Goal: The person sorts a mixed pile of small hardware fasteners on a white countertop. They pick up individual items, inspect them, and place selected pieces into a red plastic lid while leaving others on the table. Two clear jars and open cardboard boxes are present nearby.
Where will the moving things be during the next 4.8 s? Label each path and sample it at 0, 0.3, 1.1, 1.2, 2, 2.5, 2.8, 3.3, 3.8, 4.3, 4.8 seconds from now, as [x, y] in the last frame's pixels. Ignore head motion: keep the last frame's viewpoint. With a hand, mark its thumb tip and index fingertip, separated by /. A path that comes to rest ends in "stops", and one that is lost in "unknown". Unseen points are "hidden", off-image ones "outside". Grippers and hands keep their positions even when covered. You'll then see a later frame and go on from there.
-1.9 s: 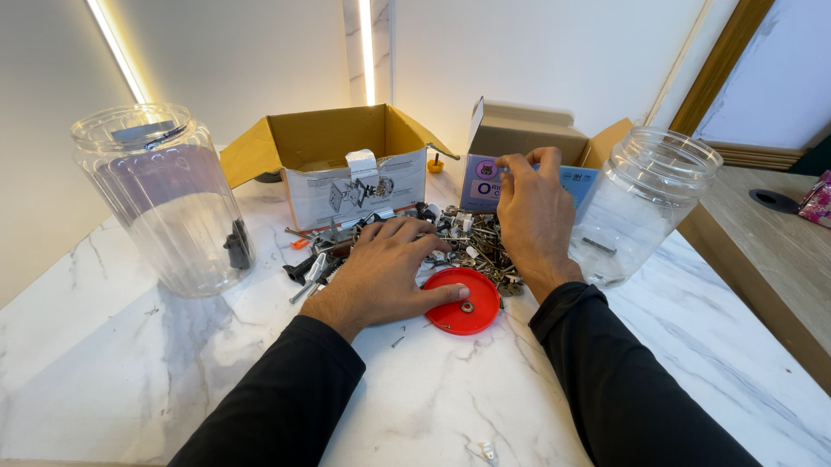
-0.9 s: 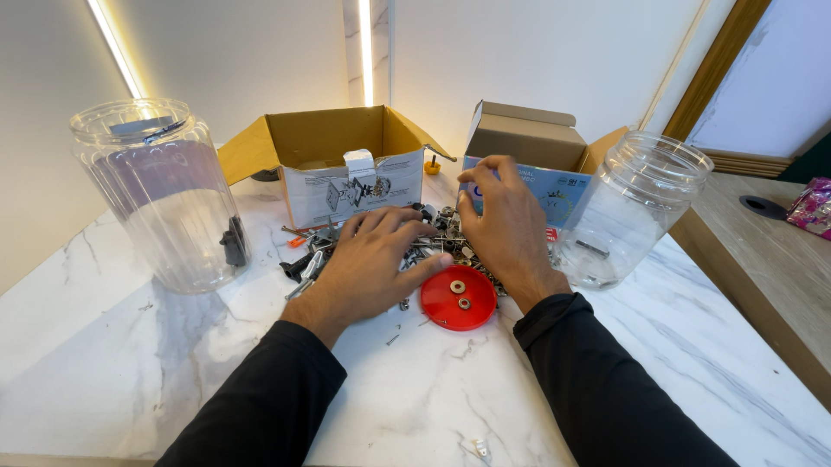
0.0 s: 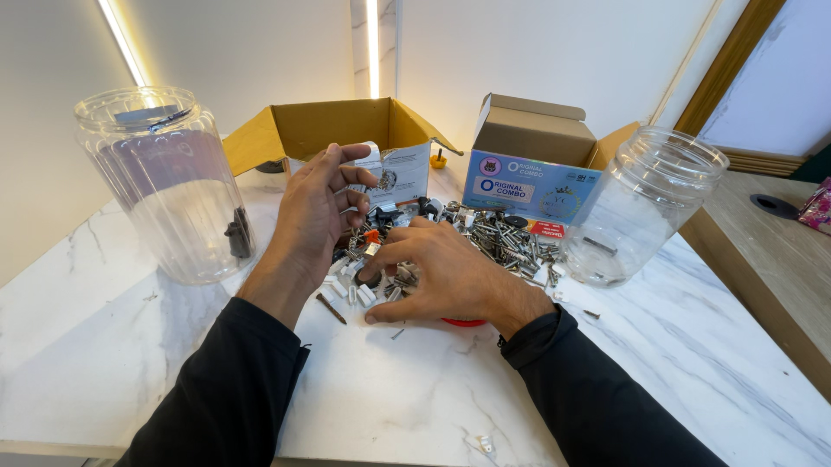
left hand: [331, 148]/[367, 155] [344, 148]/[368, 161] [407, 201]/[395, 209] [408, 201]/[396, 209] [394, 256]/[377, 226] [416, 287]/[388, 228] [420, 293]/[393, 230] [421, 294]/[388, 221] [430, 287]/[407, 221] [439, 272]/[423, 176] [440, 199]/[446, 173]
right hand: [371, 324]/[370, 284] [367, 319]/[370, 298] [380, 311]/[381, 291] [381, 310]/[382, 291] [388, 288]/[390, 264] [390, 308]/[394, 289] [394, 306]/[395, 285] [400, 272]/[396, 253] [430, 240]/[425, 225] [433, 227]/[435, 213] [450, 199]/[453, 182]

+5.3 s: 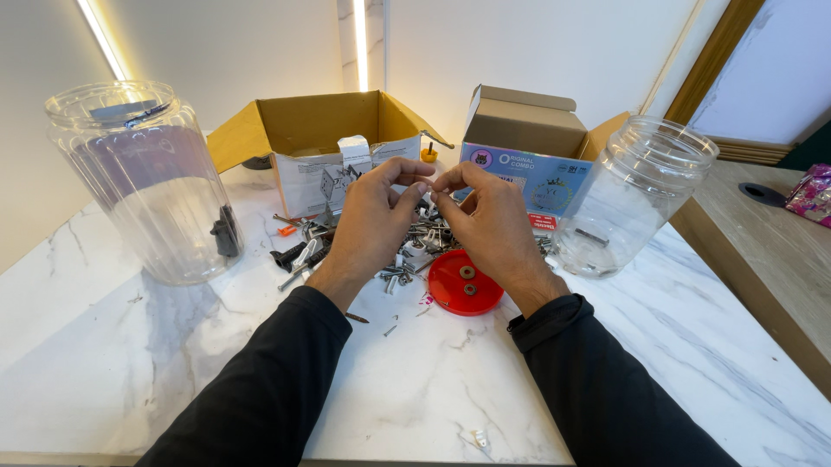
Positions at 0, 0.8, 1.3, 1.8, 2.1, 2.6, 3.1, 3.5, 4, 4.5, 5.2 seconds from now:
small white plastic clip: [428, 189] [516, 117] hidden hidden hidden hidden hidden hidden hidden hidden hidden
left hand: [424, 189]/[428, 176] [411, 202]/[410, 183] [419, 220]/[416, 200] [420, 238]/[417, 226] [421, 235]/[414, 229] [407, 234]/[415, 232] [413, 243]/[411, 231] [413, 229]/[411, 220] [420, 216]/[421, 208] [425, 210]/[426, 199] [422, 203]/[423, 186]
right hand: [436, 197]/[438, 188] [486, 170]/[515, 123] [461, 180]/[470, 143] [443, 234]/[436, 231] [441, 235]/[436, 231] [442, 238]/[431, 230] [433, 240]/[424, 230] [432, 225]/[423, 215] [436, 218]/[436, 203] [440, 208]/[438, 192] [451, 189]/[451, 181]

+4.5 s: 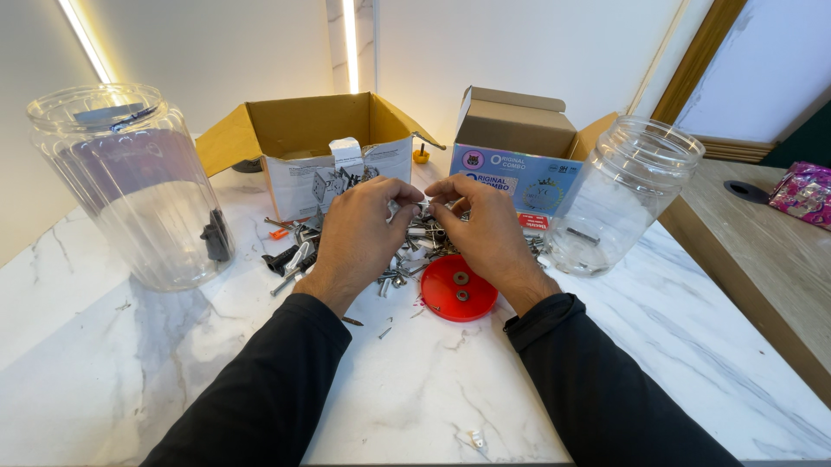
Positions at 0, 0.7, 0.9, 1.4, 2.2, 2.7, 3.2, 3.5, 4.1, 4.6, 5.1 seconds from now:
small dark screw: hidden hidden hidden hidden hidden [431, 178] [439, 248] [442, 270] [442, 277] stops
left hand: [415, 209]/[416, 199] [413, 203]/[414, 186] [416, 186]/[416, 176] [408, 181]/[408, 167] [429, 184]/[425, 168] [421, 177]/[431, 183] [382, 164]/[387, 173] [389, 163]/[395, 173] [399, 169]/[401, 174] [412, 179]/[409, 178] [441, 205]/[431, 196]
right hand: [431, 208]/[429, 192] [441, 189]/[441, 181] [437, 194]/[436, 184] [416, 202]/[412, 190] [455, 161]/[449, 165] [440, 178]/[435, 179] [448, 251]/[448, 251] [454, 275]/[447, 269] [451, 283]/[452, 271] [452, 281]/[454, 270] [438, 224]/[434, 212]

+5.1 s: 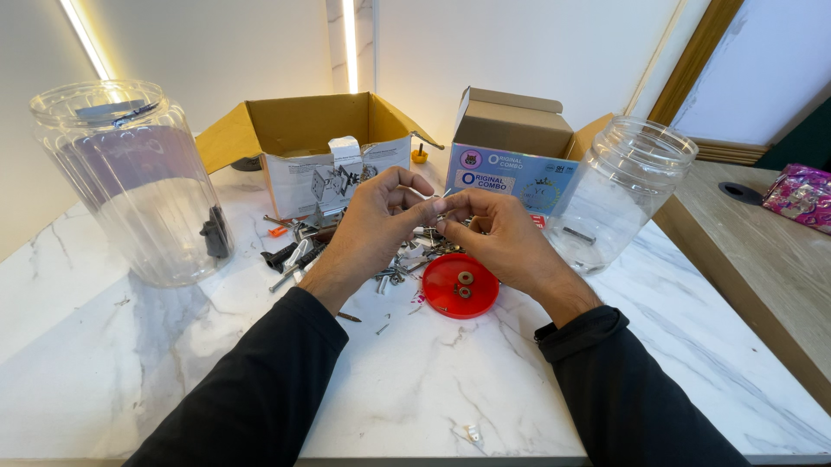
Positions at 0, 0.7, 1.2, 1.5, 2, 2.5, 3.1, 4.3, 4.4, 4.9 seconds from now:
thin silver nail: [441, 197] [480, 163] [478, 163] [456, 185] [317, 115] [320, 135] hidden hidden hidden hidden
left hand: [439, 204]/[429, 196] [425, 172]/[429, 174] [428, 185]/[426, 185] [444, 195]/[441, 189] [310, 136]/[305, 136] [304, 148]/[302, 147] [417, 216]/[415, 207] [409, 237]/[417, 234] [409, 235]/[418, 232] [408, 228]/[415, 228]
right hand: [436, 223]/[431, 211] [507, 157]/[501, 163] [507, 155]/[501, 158] [474, 175]/[469, 183] [449, 204]/[444, 205] [443, 212]/[441, 211] [466, 229]/[466, 216] [481, 232]/[474, 220] stops

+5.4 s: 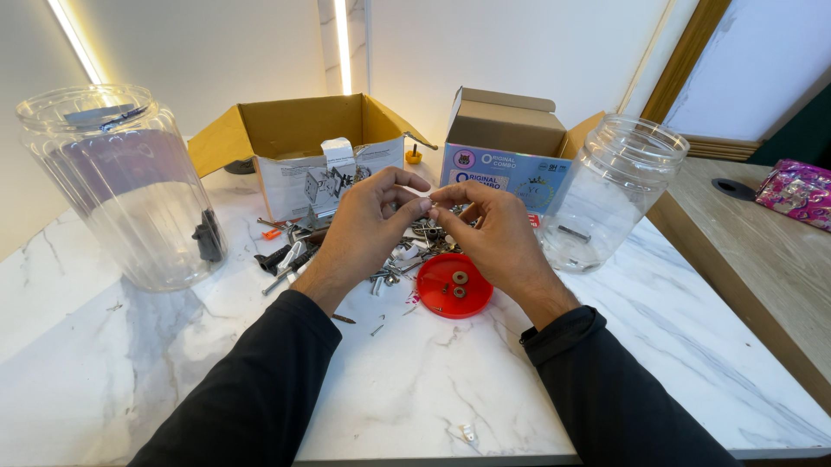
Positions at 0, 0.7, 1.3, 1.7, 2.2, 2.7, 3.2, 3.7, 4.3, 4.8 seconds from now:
small white plastic piece: [427, 195] [456, 155] hidden hidden hidden hidden hidden hidden hidden hidden
small black fastener: hidden hidden hidden hidden hidden hidden hidden [424, 203] [316, 129] [310, 139]
left hand: [424, 204]/[422, 190] [427, 223]/[420, 222] [426, 227]/[419, 229] [425, 231]/[418, 229] [408, 237]/[402, 226] [395, 235]/[401, 231] [397, 235]/[404, 230] [425, 216]/[429, 197] [321, 142]/[312, 120] [314, 148]/[308, 135]
right hand: [433, 213]/[431, 197] [459, 162]/[465, 154] [485, 138]/[487, 122] [467, 173]/[488, 143] [429, 219]/[434, 206] [430, 238]/[424, 224] [431, 234]/[430, 225] [429, 201]/[432, 201] [421, 220]/[427, 218] [422, 225]/[426, 221]

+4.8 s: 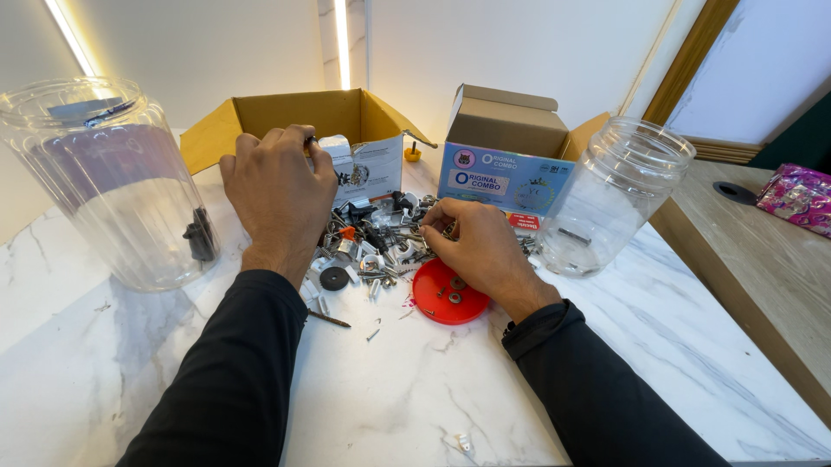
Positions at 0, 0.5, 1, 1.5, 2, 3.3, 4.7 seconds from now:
left hand: [314, 149]/[308, 136] [407, 229]/[417, 222] [396, 243]/[413, 237] [388, 233]/[413, 222] [394, 211]/[416, 210] [422, 199]/[424, 180] [416, 190]/[419, 184]
right hand: [423, 230]/[426, 225] [430, 241]/[431, 226] [436, 242]/[429, 231] [432, 241]/[430, 230] [426, 230]/[431, 214] [426, 208]/[431, 199] [424, 203]/[423, 190]

